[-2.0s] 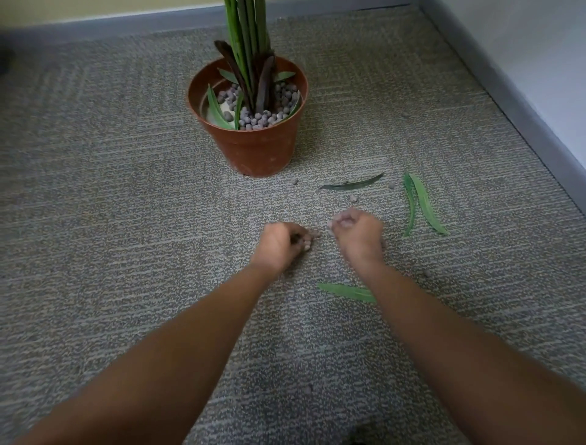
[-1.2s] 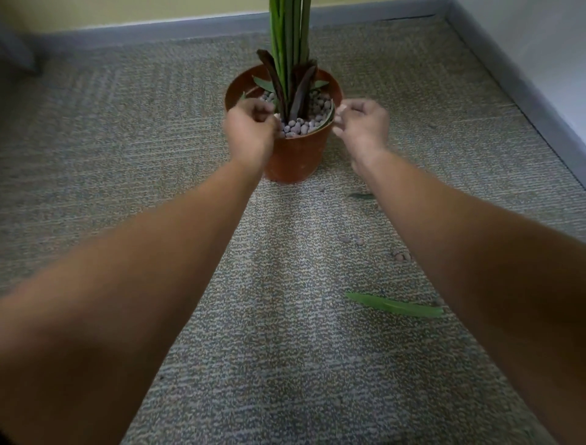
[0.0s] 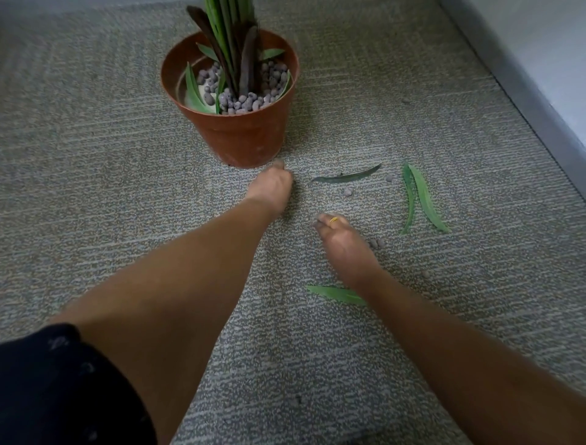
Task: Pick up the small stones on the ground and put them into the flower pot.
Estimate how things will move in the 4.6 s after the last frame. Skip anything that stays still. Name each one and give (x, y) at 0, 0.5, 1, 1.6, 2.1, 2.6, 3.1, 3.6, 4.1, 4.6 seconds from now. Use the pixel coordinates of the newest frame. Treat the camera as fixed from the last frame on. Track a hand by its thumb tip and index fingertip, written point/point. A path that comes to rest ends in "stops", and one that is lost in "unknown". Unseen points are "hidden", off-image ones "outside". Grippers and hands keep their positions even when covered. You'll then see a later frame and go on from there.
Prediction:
left hand: (273, 183)/(284, 172) (264, 182)/(274, 169) (211, 67)/(212, 63) (296, 219)/(310, 215) (356, 253)/(364, 221) (358, 244)/(358, 241) (247, 89)/(247, 77) (215, 94)/(208, 74) (339, 256)/(337, 228) (366, 302)/(354, 258)
right hand: (332, 231)/(316, 215) (337, 233)/(320, 226) (260, 65)/(253, 54) (364, 214)/(355, 211) (380, 252)/(370, 234) (383, 251)/(374, 250) (302, 154)/(305, 146) (250, 82)/(256, 86) (360, 271)/(354, 260) (397, 295)/(407, 267)

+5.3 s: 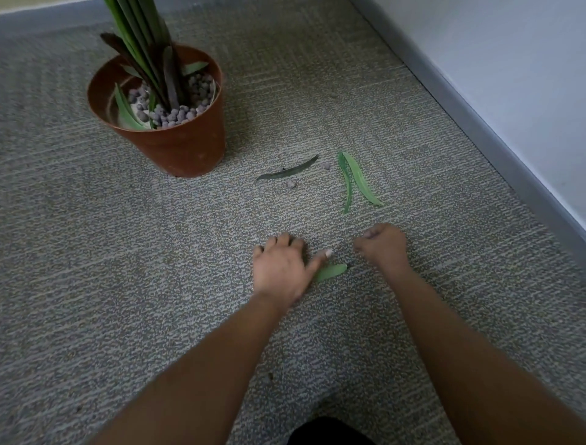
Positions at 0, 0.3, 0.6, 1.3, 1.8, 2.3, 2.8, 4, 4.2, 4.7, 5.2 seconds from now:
few small gray stones: (369, 235) (360, 218) (350, 231) (350, 229) (350, 225) (300, 162) (189, 69) hidden hidden hidden hidden
left hand: (328, 250)/(301, 244) (296, 202)/(295, 187) (290, 189)/(292, 176) (316, 166)/(327, 156) (310, 188)/(314, 182) (158, 103)/(157, 101) (156, 89)/(154, 78) (296, 152)/(279, 132) (296, 152)/(280, 132) (296, 153)/(280, 135) (284, 160)/(274, 151)
right hand: (357, 241)/(361, 241) (343, 224)/(345, 224) (341, 226)/(340, 226) (344, 223)/(343, 225) (344, 219)/(342, 219) (285, 157)/(288, 156) (191, 83)/(191, 66) (322, 117)/(328, 87) (312, 118)/(331, 89) (330, 112)/(326, 114) (318, 148)/(314, 148)

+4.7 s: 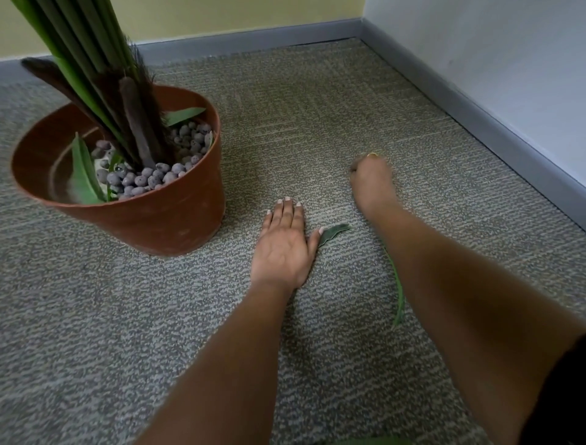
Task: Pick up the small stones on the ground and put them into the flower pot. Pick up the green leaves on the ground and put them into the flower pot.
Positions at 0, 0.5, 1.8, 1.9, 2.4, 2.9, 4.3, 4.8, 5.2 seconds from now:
dark green narrow leaf: (332, 232) (332, 232) (332, 232) (261, 288) (70, 292) outside (5, 129) (71, 168) (71, 168)
broad light green leaf: (375, 441) (375, 441) (375, 441) (375, 441) (375, 441) (375, 441) (375, 441) (375, 441) outside
left hand: (320, 225)/(298, 198) (302, 235)/(288, 219) (154, 378)/(147, 330) (156, 380)/(146, 331) (154, 383)/(146, 331) (152, 383)/(146, 331) (156, 384)/(147, 332) (147, 386)/(144, 333) outside/(289, 407)
right hand: (362, 170)/(357, 172) (351, 220)/(344, 217) (262, 252)/(260, 240) (283, 280)/(278, 255) (139, 273)/(132, 256) (7, 181)/outside (40, 122)/(36, 122) (185, 215)/(180, 197) (367, 326)/(375, 285)

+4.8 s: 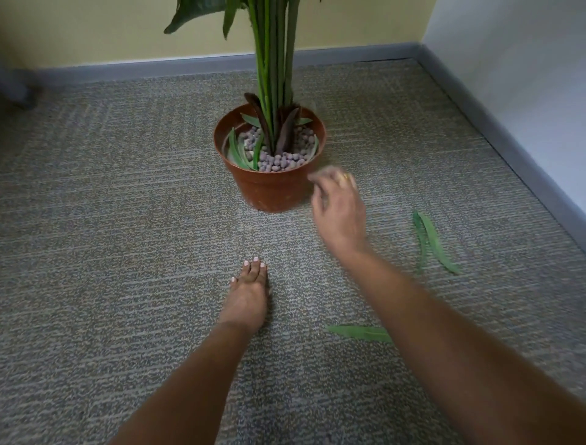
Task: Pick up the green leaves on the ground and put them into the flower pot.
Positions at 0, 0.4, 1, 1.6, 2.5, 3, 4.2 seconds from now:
broad light green leaf: (363, 333) (380, 334) (324, 233) (221, 59) (239, 150) stops
thin curved green leaf: (421, 240) (421, 240) (407, 219) (313, 124) (308, 138) stops
long light green leaf: (436, 244) (436, 244) (436, 244) (436, 244) (434, 231) (359, 201) (249, 164)
left hand: (264, 282)/(260, 254) (355, 330)/(348, 305) (307, 263)/(313, 266) (220, 106)/(213, 82) (272, 271)/(242, 249) (281, 284)/(246, 252) (281, 291)/(247, 254)
right hand: (315, 184)/(310, 174) (399, 271)/(408, 248) (410, 237)/(408, 230) (290, 143)/(299, 140) (410, 251)/(422, 236) (361, 217)/(360, 196) (278, 147)/(260, 155)

